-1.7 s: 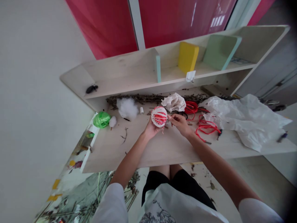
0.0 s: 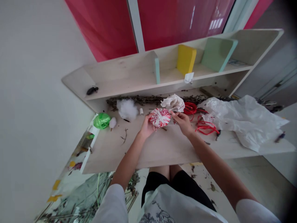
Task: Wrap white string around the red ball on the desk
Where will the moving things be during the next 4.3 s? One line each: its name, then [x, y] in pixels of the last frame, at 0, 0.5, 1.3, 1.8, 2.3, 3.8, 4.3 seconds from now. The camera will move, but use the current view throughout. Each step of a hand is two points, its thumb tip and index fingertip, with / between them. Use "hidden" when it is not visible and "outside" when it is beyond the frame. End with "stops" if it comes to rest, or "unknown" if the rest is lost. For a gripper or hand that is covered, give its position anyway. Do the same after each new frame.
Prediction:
left hand: [151, 112]/[156, 114] [153, 112]/[157, 111] [150, 113]/[153, 112] [150, 112]/[154, 111] [150, 112]/[156, 111] [153, 110]/[163, 114] [163, 116]/[162, 115]

